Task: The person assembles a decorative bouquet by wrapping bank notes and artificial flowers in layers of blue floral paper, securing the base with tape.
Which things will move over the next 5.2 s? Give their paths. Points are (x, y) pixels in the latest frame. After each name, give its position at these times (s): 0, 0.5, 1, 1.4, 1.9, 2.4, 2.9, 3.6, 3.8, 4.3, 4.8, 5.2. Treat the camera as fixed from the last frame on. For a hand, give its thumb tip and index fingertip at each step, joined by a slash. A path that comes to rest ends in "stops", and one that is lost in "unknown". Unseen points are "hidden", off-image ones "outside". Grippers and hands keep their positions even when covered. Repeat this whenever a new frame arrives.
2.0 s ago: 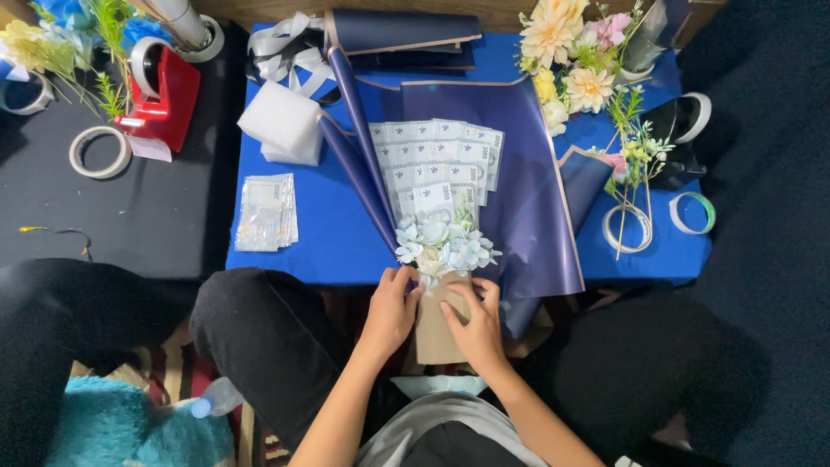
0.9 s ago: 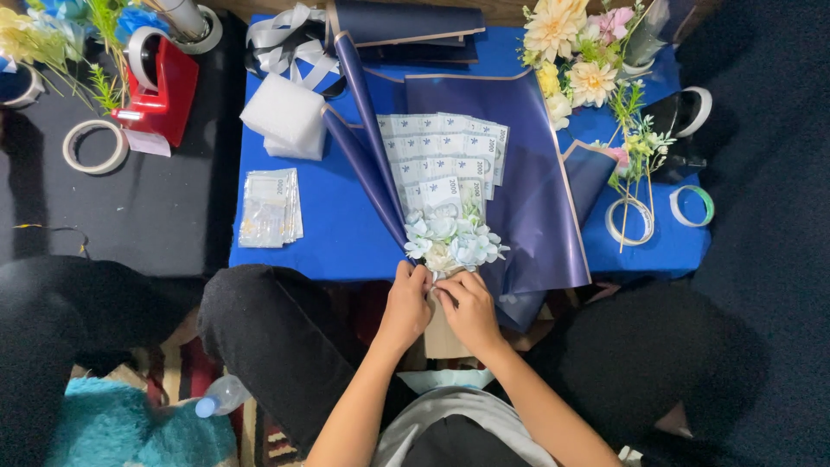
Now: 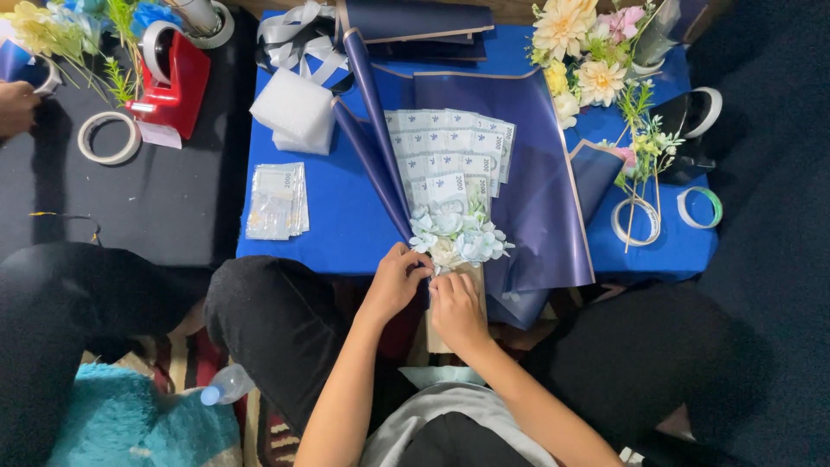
left hand: (428, 268)/(428, 268) (430, 265)/(431, 264) (431, 268)/(432, 269) (432, 266)/(434, 265) (435, 273)/(437, 271) (400, 273)/(398, 255) (439, 276)/(436, 276) (429, 276)/(429, 278) (435, 272)/(432, 278) (429, 261)/(433, 265) stops
right hand: (433, 288)/(435, 293) (428, 299)/(428, 309) (412, 313)/(425, 311) (409, 307)/(443, 276) (444, 284)/(442, 273) (447, 284)/(445, 271) (446, 285)/(447, 271) (446, 286)/(448, 280) (441, 288)/(445, 277) (438, 286)/(437, 287) (429, 295)/(429, 296) (427, 301)/(426, 299)

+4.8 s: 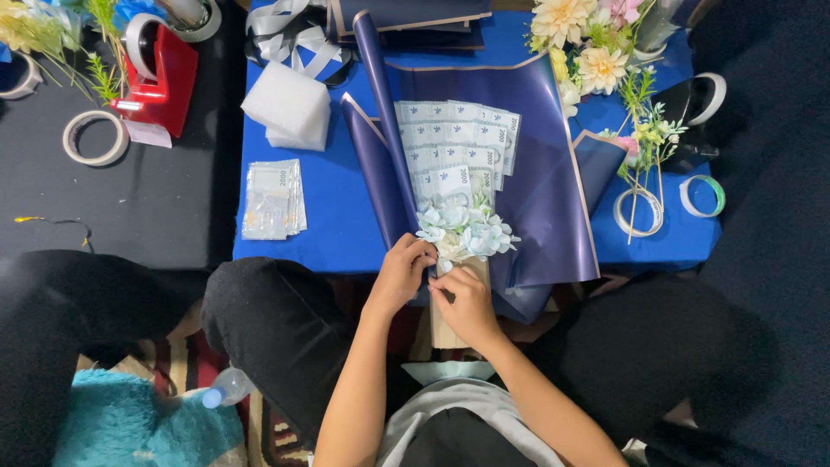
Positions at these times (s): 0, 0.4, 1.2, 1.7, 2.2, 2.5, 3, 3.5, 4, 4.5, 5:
banknote and flower bouquet: (456, 211) (451, 220) (453, 233) (465, 220) (472, 241) (527, 220) (545, 208) (462, 184) outside outside outside
navy wrapping paper with gold trim: (520, 179) (515, 180) (521, 190) (527, 182) (529, 193) (436, 196) (498, 206) stops
left hand: (431, 257)/(433, 260) (431, 258)/(432, 262) (430, 259)/(432, 259) (406, 250)/(403, 248) (396, 274)/(393, 261) (395, 273)/(394, 260) (465, 323)/(453, 281) (413, 294)/(396, 253) (440, 97)/(422, 51) (481, 61)/(467, 29) (436, 81)/(433, 57)
right hand: (432, 288)/(432, 289) (430, 294)/(429, 293) (408, 315)/(421, 310) (463, 288)/(478, 268) (472, 310)/(483, 293) (528, 316)/(525, 287) (528, 322)/(537, 284) (553, 284)/(549, 261) (616, 223)/(614, 211) (615, 247)/(608, 234) (611, 244)/(605, 231)

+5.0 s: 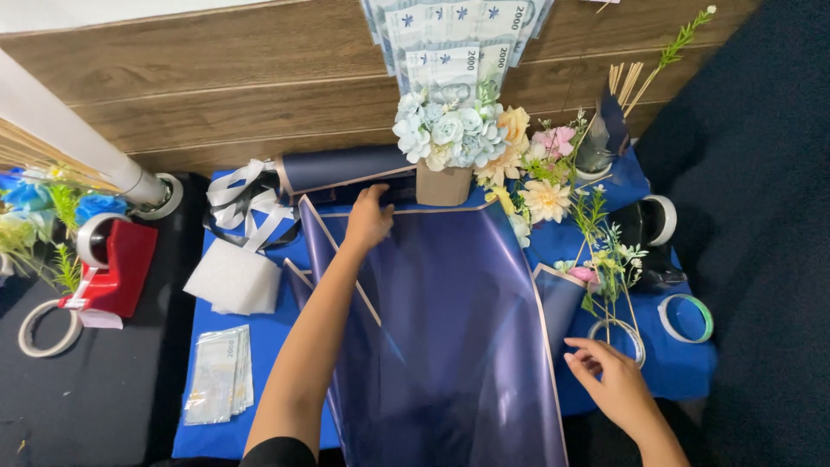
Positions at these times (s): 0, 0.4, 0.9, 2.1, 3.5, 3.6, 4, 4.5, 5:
navy wrapping paper with gold trim: (434, 335) (436, 346) (429, 366) (396, 450) (399, 451) (399, 450) (392, 453) (391, 456) (388, 463)
left hand: (390, 207)/(386, 186) (378, 236)/(367, 204) (365, 238)/(363, 236) (388, 377)/(388, 368) (394, 351)/(393, 355) (392, 344)/(392, 348) (367, 329)/(376, 326) (374, 336)/(376, 338) (374, 339)/(375, 342)
right hand: (569, 360)/(563, 343) (566, 363)/(564, 345) (577, 356)/(571, 342) (417, 376)/(415, 380) (413, 378)/(415, 384) (416, 374)/(418, 380) (409, 370)/(410, 370) (391, 343)/(390, 331) (388, 349)/(386, 340)

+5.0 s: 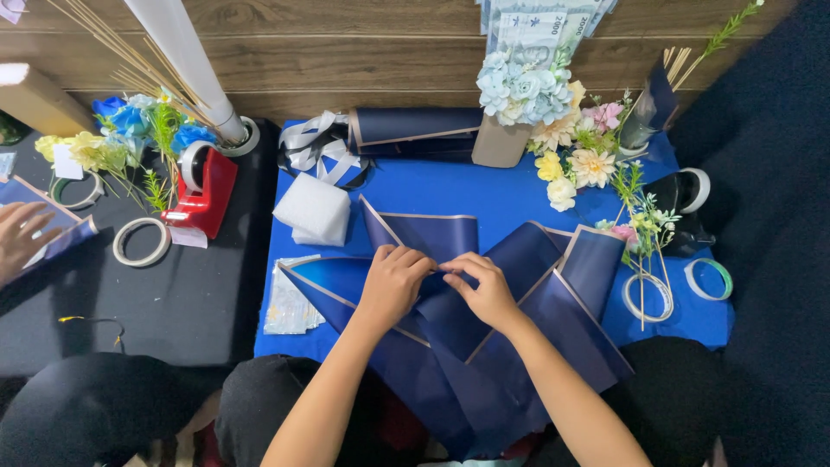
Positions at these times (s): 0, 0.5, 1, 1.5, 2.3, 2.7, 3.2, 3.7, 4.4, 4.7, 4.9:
navy wrapping paper with gold trim: (460, 348) (458, 344) (458, 344) (462, 344) (464, 343) (463, 342) (463, 338) (458, 342) (457, 310) (453, 305) (450, 304)
left hand: (432, 265)/(430, 269) (437, 269)/(430, 280) (435, 267)/(428, 277) (443, 267)/(425, 283) (434, 266)/(428, 285) (438, 272)/(427, 282) (428, 271)/(414, 279) (426, 259)/(416, 275) (420, 235)/(422, 236) (429, 273)/(423, 253) (405, 295)/(389, 269)
right hand: (442, 276)/(440, 268) (451, 271)/(448, 277) (450, 271)/(448, 275) (440, 279)/(438, 279) (442, 276)/(440, 276) (444, 277)/(442, 279) (477, 256)/(471, 254) (424, 290)/(417, 280) (534, 319)/(539, 287) (537, 322)/(552, 295) (549, 319)/(573, 290)

